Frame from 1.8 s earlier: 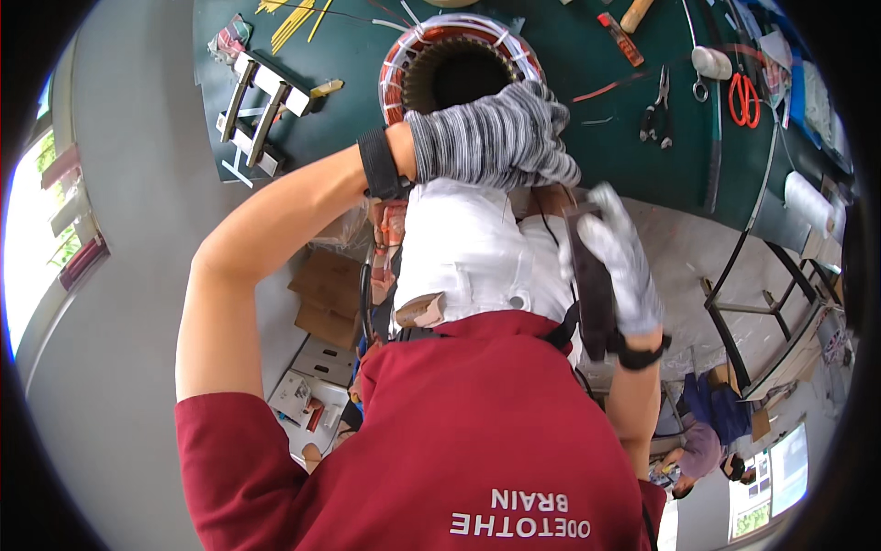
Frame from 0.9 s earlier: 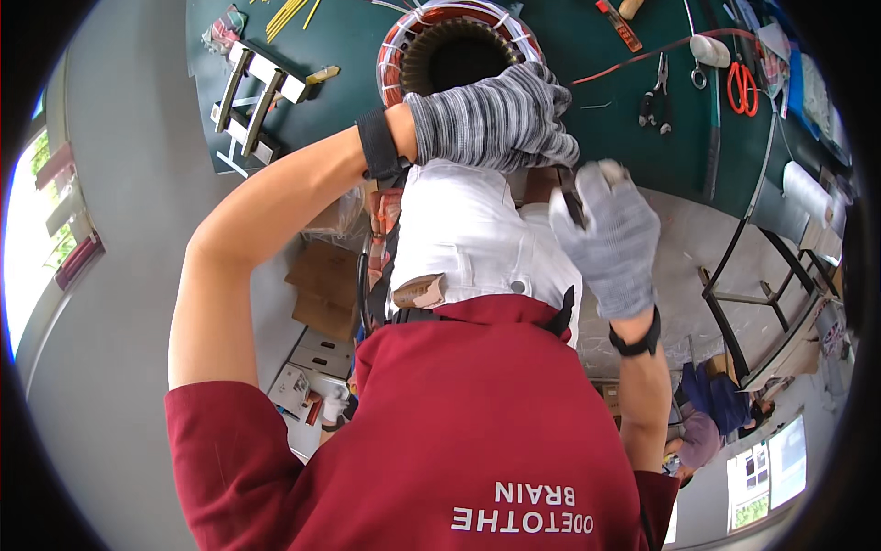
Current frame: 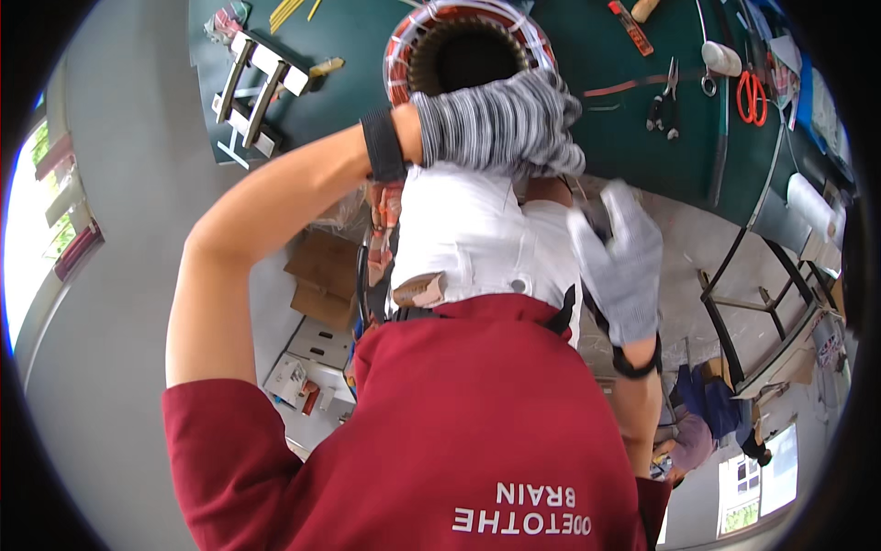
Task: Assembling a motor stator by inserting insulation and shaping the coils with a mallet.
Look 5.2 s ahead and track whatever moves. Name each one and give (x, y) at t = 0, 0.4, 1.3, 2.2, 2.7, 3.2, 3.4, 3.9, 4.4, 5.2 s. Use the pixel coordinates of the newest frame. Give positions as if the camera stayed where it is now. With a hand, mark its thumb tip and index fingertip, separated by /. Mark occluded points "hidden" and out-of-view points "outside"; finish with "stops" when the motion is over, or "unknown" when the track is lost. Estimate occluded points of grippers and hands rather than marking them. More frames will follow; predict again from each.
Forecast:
black metal wire scraper: (595, 245) (583, 244) (592, 229) (646, 240) (631, 255) (591, 240) (588, 250) (608, 292) (595, 256) (578, 220)
left hand: (536, 163)/(573, 161) (539, 158)/(572, 154) (540, 160)/(571, 153) (548, 47)/(564, 23) (579, 134)/(607, 117) (555, 171)/(588, 156) (544, 177)/(555, 167) (551, 181)/(558, 170) (550, 182)/(558, 173) (552, 180)/(561, 165)
right hand: (573, 208)/(592, 195) (572, 202)/(583, 180) (573, 211)/(590, 186) (622, 213)/(655, 188) (621, 239)/(640, 210) (571, 202)/(581, 186) (569, 209)/(578, 206) (591, 242)/(596, 242) (586, 209)/(588, 210) (571, 211)/(583, 191)

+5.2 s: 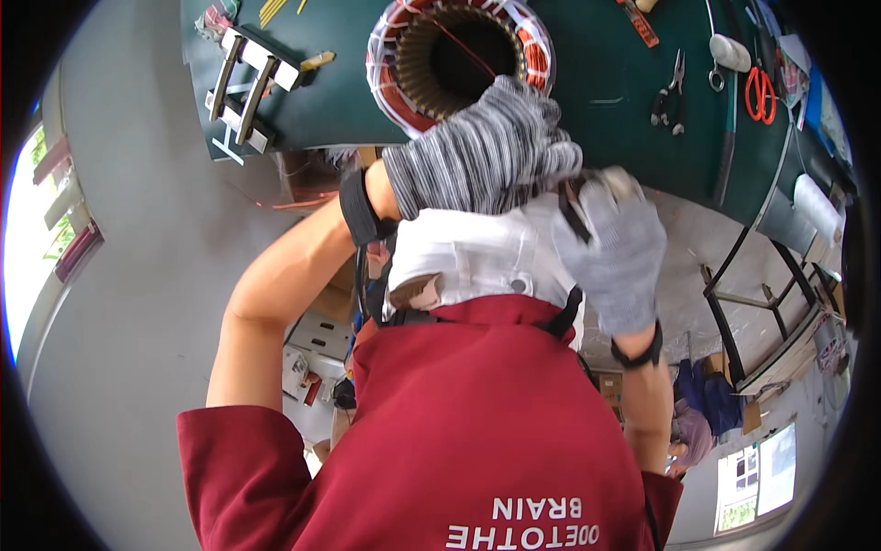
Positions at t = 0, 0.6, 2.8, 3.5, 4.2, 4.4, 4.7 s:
black metal wire scraper: (575, 220) (576, 265) (643, 233) (644, 245) (685, 175) (678, 191) (675, 196)
left hand: (547, 179)/(557, 163) (547, 179)/(548, 167) (545, 171)/(548, 159) (549, 166)/(561, 150) (369, 272)/(374, 242) (165, 463)/(122, 438) (554, 128)/(577, 100)
right hand: (568, 211)/(580, 190) (605, 215)/(573, 212) (622, 227)/(633, 210) (612, 201)/(626, 186) (674, 150)/(673, 126) (687, 156)/(660, 136) (702, 155)/(653, 148)

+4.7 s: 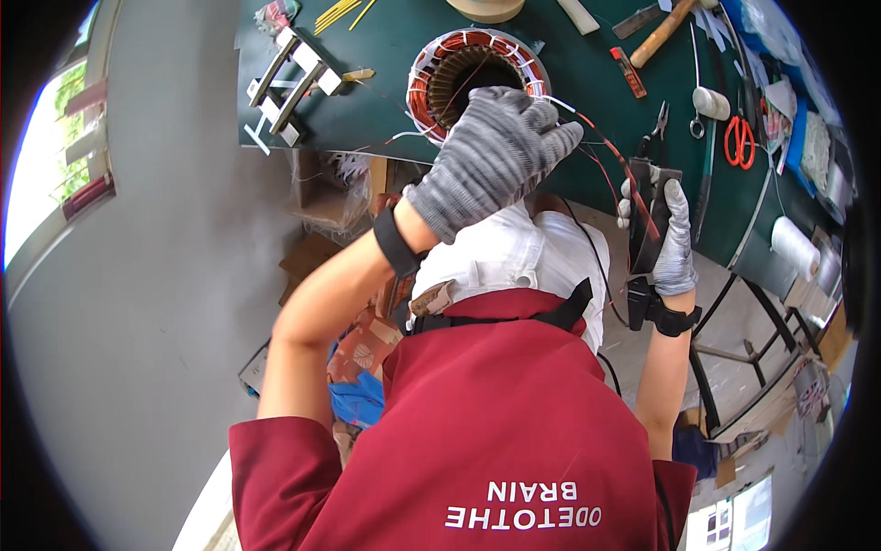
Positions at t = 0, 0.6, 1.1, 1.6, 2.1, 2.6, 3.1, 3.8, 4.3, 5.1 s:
motor stator with copper windings: (476, 85) (483, 93) (486, 94) (487, 92) (487, 95) (487, 95) (487, 91) (497, 91) (478, 94) (483, 91)
black metal wire scraper: (647, 220) (700, 214) (543, 292) (543, 279) (554, 307) (558, 300) (549, 243) (556, 255) (550, 292) (561, 291)
left hand: (547, 153)/(567, 132) (528, 189)/(545, 189) (526, 203)/(549, 202) (522, 205)/(551, 205) (516, 207)/(547, 209) (524, 210)/(550, 214) (523, 198)/(548, 197) (529, 202)/(553, 202) (509, 198)/(538, 205) (515, 196)/(542, 195)
right hand: (670, 184)/(631, 182) (753, 206)/(706, 149) (542, 261)/(553, 253) (550, 249)/(560, 243) (563, 255)/(560, 254) (573, 243)/(556, 235) (548, 241)/(566, 230) (545, 227)/(558, 226) (570, 252)/(547, 247) (545, 260)/(566, 255)

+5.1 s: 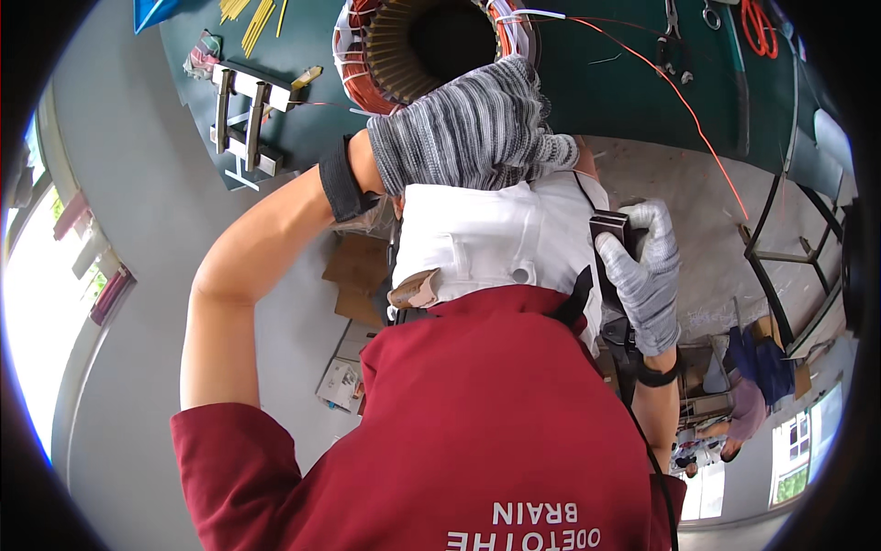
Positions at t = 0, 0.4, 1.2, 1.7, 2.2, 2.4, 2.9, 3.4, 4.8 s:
black metal wire scraper: (611, 259) (640, 207) (627, 201) (613, 180) (640, 218) (631, 207) (608, 259) (597, 282) (641, 265)
left hand: (525, 154)/(558, 144) (532, 158)/(555, 152) (554, 173)/(568, 128) (540, 153)/(558, 147) (602, 271)/(626, 259) (586, 153)/(627, 110) (554, 152)/(591, 145) (542, 171)/(582, 167) (552, 169)/(586, 168)
right hand: (585, 224)/(608, 211) (613, 213)/(638, 180) (604, 199)/(622, 180) (603, 189)/(621, 172) (632, 201)/(647, 168) (618, 186)/(636, 154) (594, 237)/(617, 203) (589, 234)/(595, 226) (613, 254)/(629, 236)

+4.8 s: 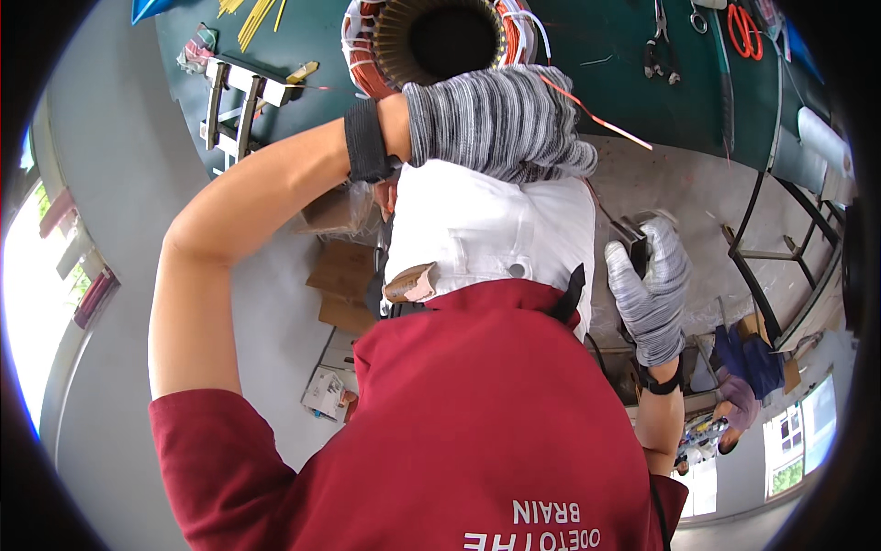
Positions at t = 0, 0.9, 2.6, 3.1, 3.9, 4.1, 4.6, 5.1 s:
black metal wire scraper: (635, 253) (599, 204) (620, 260) (602, 198) (616, 189) (640, 183) (646, 171) (639, 218)
left hand: (549, 162)/(581, 161) (558, 165)/(575, 161) (525, 154)/(566, 158) (535, 155)/(572, 151) (527, 92)/(579, 40) (536, 80)/(546, 54) (576, 146)/(568, 135) (587, 101)/(599, 86)
right hand: (607, 245)/(622, 227) (596, 224)/(603, 206) (600, 227)/(595, 213) (588, 207)/(599, 192) (595, 187)/(619, 149) (624, 178)/(645, 144) (636, 151)/(641, 124) (653, 190)/(647, 167)

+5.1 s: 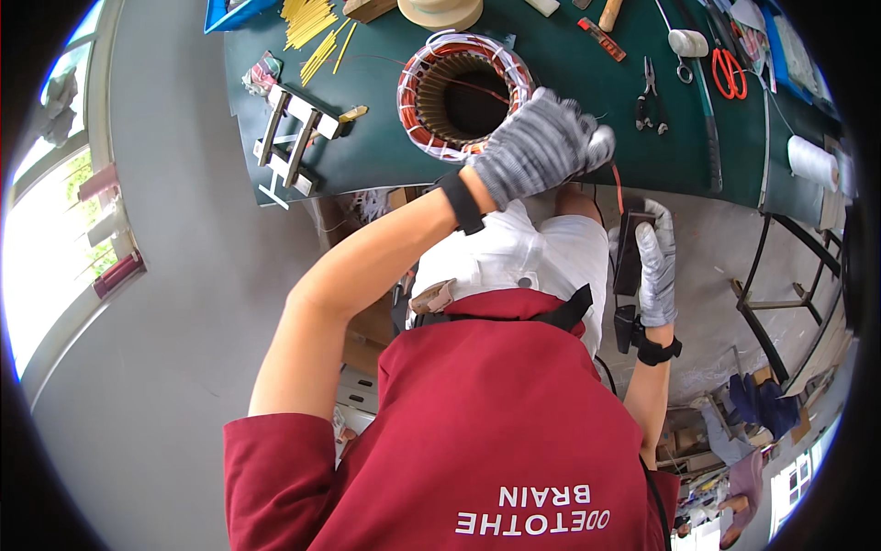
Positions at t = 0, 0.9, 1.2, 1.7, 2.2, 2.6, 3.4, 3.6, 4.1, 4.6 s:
black metal wire scraper: (629, 249) (567, 277) (566, 275) (597, 308) (584, 275) (573, 249) (596, 266) (577, 272) (582, 273) (593, 293)
left hand: (579, 149)/(589, 135) (530, 202)/(553, 197) (528, 200)/(546, 196) (529, 207)/(556, 204) (535, 204)/(552, 196) (541, 206)/(556, 197) (542, 202)/(561, 198) (547, 202)/(556, 198) (542, 203)/(557, 202) (535, 201)/(556, 197)
right hand: (638, 222)/(636, 206) (566, 228)/(569, 239) (567, 233)/(575, 237) (591, 252)/(578, 247) (579, 221)/(566, 226) (567, 249)/(581, 229) (580, 259)/(594, 245) (573, 236)/(586, 228) (576, 239)/(586, 234) (587, 252)/(581, 253)

